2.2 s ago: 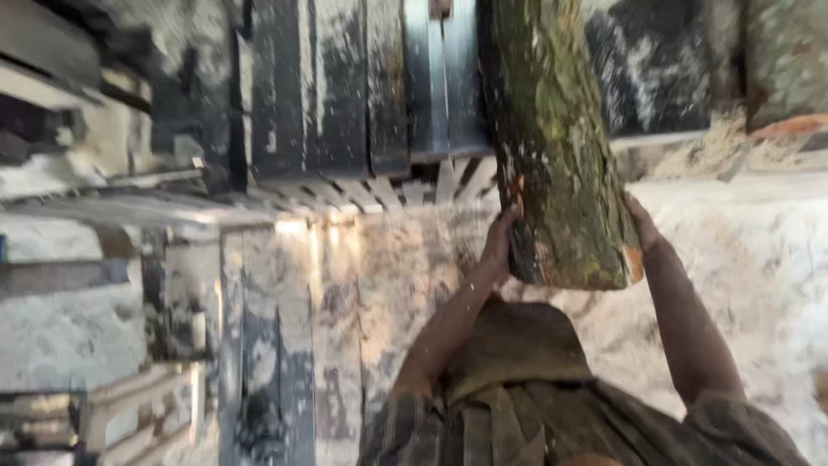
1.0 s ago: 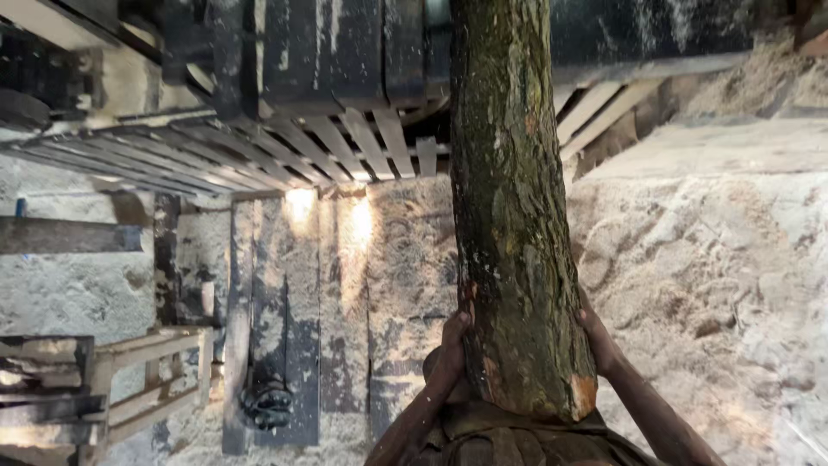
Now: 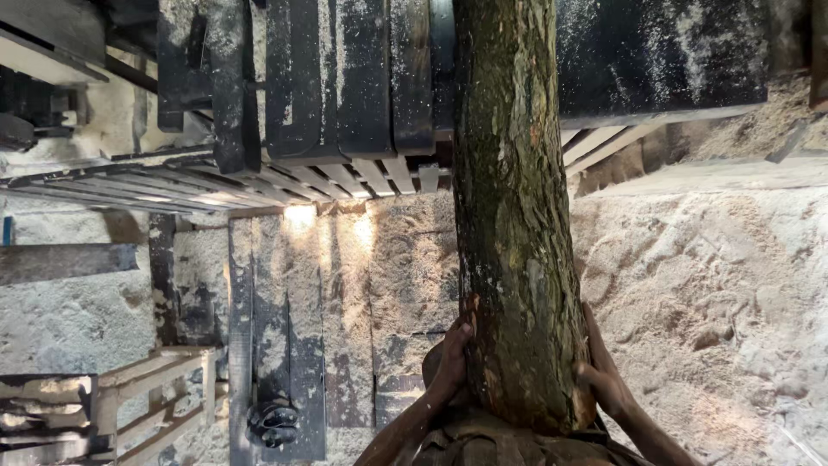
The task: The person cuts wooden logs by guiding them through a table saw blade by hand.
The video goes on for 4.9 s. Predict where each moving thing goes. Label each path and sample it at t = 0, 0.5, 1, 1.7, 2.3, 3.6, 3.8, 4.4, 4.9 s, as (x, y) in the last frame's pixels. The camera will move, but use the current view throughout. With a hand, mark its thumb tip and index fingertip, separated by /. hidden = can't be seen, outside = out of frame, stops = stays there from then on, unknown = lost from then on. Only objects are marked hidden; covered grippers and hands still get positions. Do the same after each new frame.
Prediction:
thick mossy log: (515, 207) (508, 179) (503, 148) (505, 91) (507, 46) (498, 46) (493, 32) outside outside
left hand: (466, 327)/(478, 313) (462, 297)/(478, 292) (460, 263)/(474, 257) (484, 206)/(447, 177) (483, 145)/(451, 123) (489, 139)/(449, 113) (483, 118)/(446, 96) (480, 57)/(442, 41) (468, 59)/(444, 48)
right hand: (585, 365)/(591, 309) (567, 353)/(588, 294) (560, 308)/(582, 254) (557, 241)/(580, 193) (556, 175)/(583, 133) (531, 132)/(539, 117) (528, 105)/(535, 92) (526, 34)/(530, 23) outside

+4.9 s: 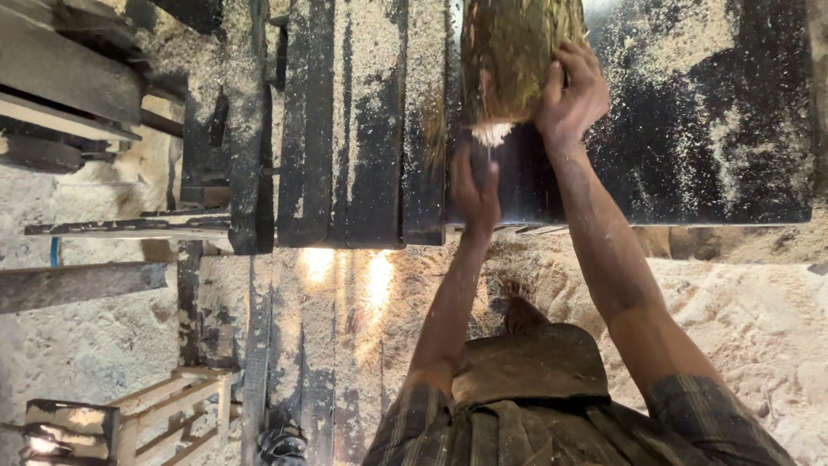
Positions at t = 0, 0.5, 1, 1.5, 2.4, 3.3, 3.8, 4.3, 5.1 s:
thick mossy log: (517, 52) (500, 13) hidden hidden (730, 115) stops
narrow dark bark slab: hidden hidden hidden hidden (594, 218) (513, 307) (514, 235) (508, 155) (506, 64)
left hand: (488, 162)/(464, 142) (493, 180)/(477, 162) (489, 176)/(465, 158) (470, 209)/(452, 201) (569, 273)/(590, 276) outside/(476, 403) (488, 421)/(471, 369) (484, 317)/(474, 277) (490, 183)/(475, 140)
right hand: (558, 64)/(559, 53) outside unknown

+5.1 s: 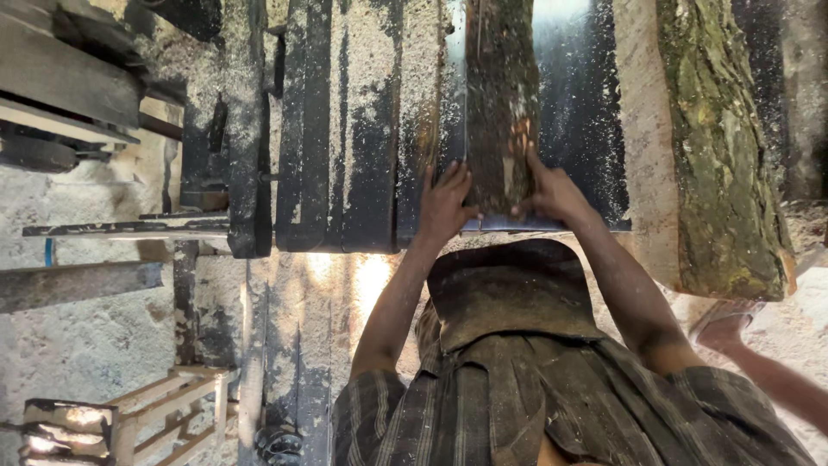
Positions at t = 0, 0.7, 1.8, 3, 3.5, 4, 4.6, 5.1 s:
narrow dark bark slab: (501, 104) (510, 22) (495, 364) (467, 149) (461, 113) (463, 95) hidden hidden
dark wooden spacer strip: (417, 114) (417, 114) (417, 114) (417, 114) (417, 114) (439, 117) (464, 253) (388, 159)
left hand: (482, 216)/(469, 174) (463, 188)/(432, 144) outside/(465, 444) (455, 292)/(441, 246) (456, 204)/(429, 163) (425, 222)/(428, 219) (435, 407)/(404, 400) (441, 293)/(401, 284)
right hand: (513, 210)/(531, 138) (531, 53)/(549, 48) (463, 414)/(505, 355) (473, 296)/(481, 216) (467, 204)/(491, 156) (465, 287)/(483, 251) (426, 386)/(447, 333) (380, 225)/(394, 172)

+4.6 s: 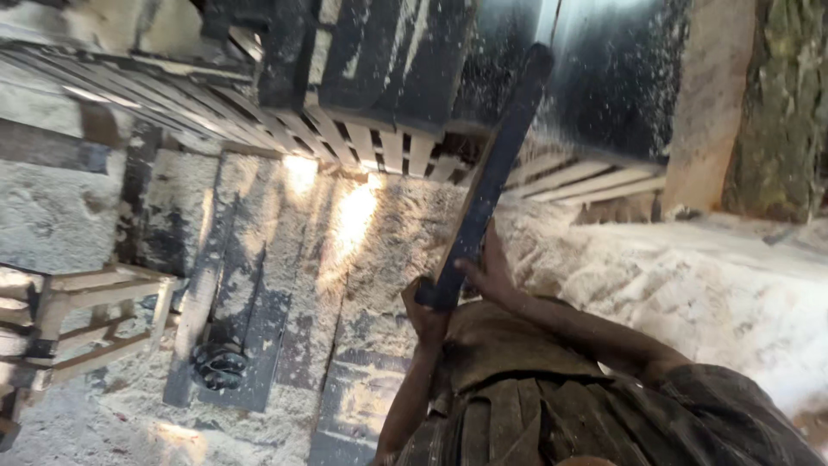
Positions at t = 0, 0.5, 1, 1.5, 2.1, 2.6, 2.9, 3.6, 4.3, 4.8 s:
thick mossy log: (757, 104) (757, 104) (757, 104) (688, 98) (538, 277) (503, 296) (499, 259) (500, 237) (512, 212) (529, 168)
dark wooden spacer strip: (489, 175) (469, 38) (484, 65) stops
left hand: (456, 290)/(426, 280) (493, 172)/(457, 155) (621, 208)/(623, 170) (620, 148)/(605, 151) (450, 345)/(472, 347) (422, 375)/(450, 379) (420, 350)/(448, 355) (426, 328)/(449, 346) (441, 300)/(461, 315) (453, 270)/(474, 284)
right hand: (459, 260)/(488, 214) (451, 92)/(473, 47) (792, 170)/(812, 157) (734, 170)/(710, 165) (547, 371)/(545, 331) (516, 397)/(527, 353) (514, 364)/(522, 325) (515, 345)/(523, 308) (535, 312)/(532, 279) (547, 274)/(547, 249)

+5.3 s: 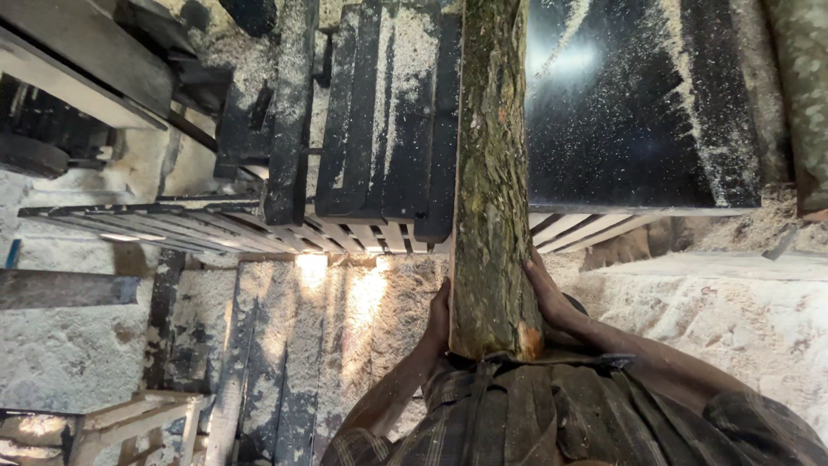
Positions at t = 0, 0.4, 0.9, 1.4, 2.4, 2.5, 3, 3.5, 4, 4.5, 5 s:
thick mossy log: (493, 175) (486, 213) (485, 208) (479, 167) (484, 98) (485, 93) (484, 47) hidden hidden hidden hidden
dark wooden spacer strip: (442, 127) (442, 127) (442, 127) (442, 127) (442, 127) (442, 127) (442, 127) (442, 127) (471, 221) (429, 146) (420, 130)
curved bark slab with pale cut face: hidden hidden hidden hidden hidden hidden hidden hidden hidden (607, 109) (611, 85)
left hand: (446, 282)/(474, 283) (438, 322)/(439, 287) (454, 319)/(446, 293) (453, 246)/(445, 226) (452, 103)/(439, 92) (452, 92)/(439, 83) (446, 37)/(431, 29) (395, 105)/(374, 101) (462, 339)/(459, 322) (411, 262)/(440, 251) (512, 245)/(510, 245)
right hand: (527, 265)/(525, 242) (523, 284)/(528, 259) (547, 308)/(535, 288) (539, 240)/(531, 226) (545, 104)/(555, 97) (549, 96)/(559, 90) (529, 179)/(532, 162) (431, 169)/(448, 168) (463, 317)/(485, 283) (421, 210)/(431, 169) (606, 105)/(618, 109)

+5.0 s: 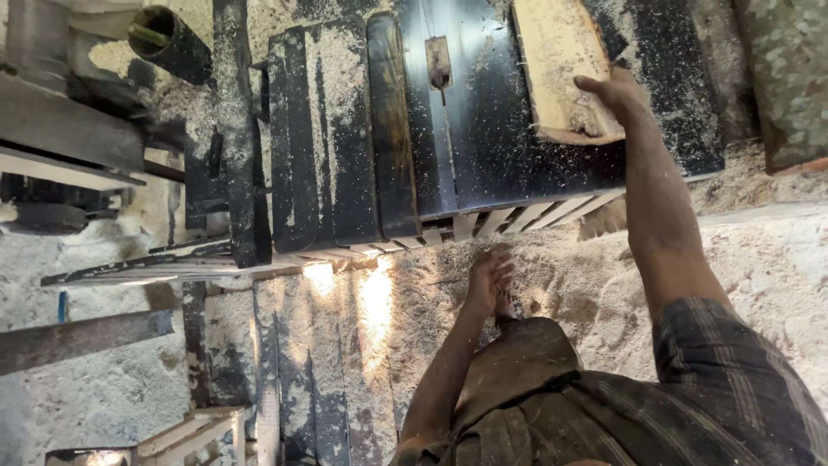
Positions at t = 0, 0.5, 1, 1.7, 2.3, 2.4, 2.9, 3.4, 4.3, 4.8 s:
curved bark slab with pale cut face: (567, 67) (489, 218) (400, 447) (513, 325) (511, 331) (507, 332) (489, 307) (485, 276) (466, 193) (451, 137)
left hand: (495, 253)/(498, 247) (454, 346)/(446, 326) outside/(383, 446) (491, 455)/(468, 426) (530, 465)/(514, 439) outside/(512, 442) (514, 462)/(499, 434) outside/(496, 444) (489, 369)/(457, 313) (469, 285)/(449, 236)
right hand: (570, 84)/(588, 81) (519, 284)/(528, 245) (450, 394)/(448, 371) (516, 317)/(519, 286) (514, 387)/(533, 324) (525, 434)/(548, 373) (515, 427)/(542, 371) (517, 452)/(540, 377) (502, 353)/(518, 286) (482, 258)/(496, 202)

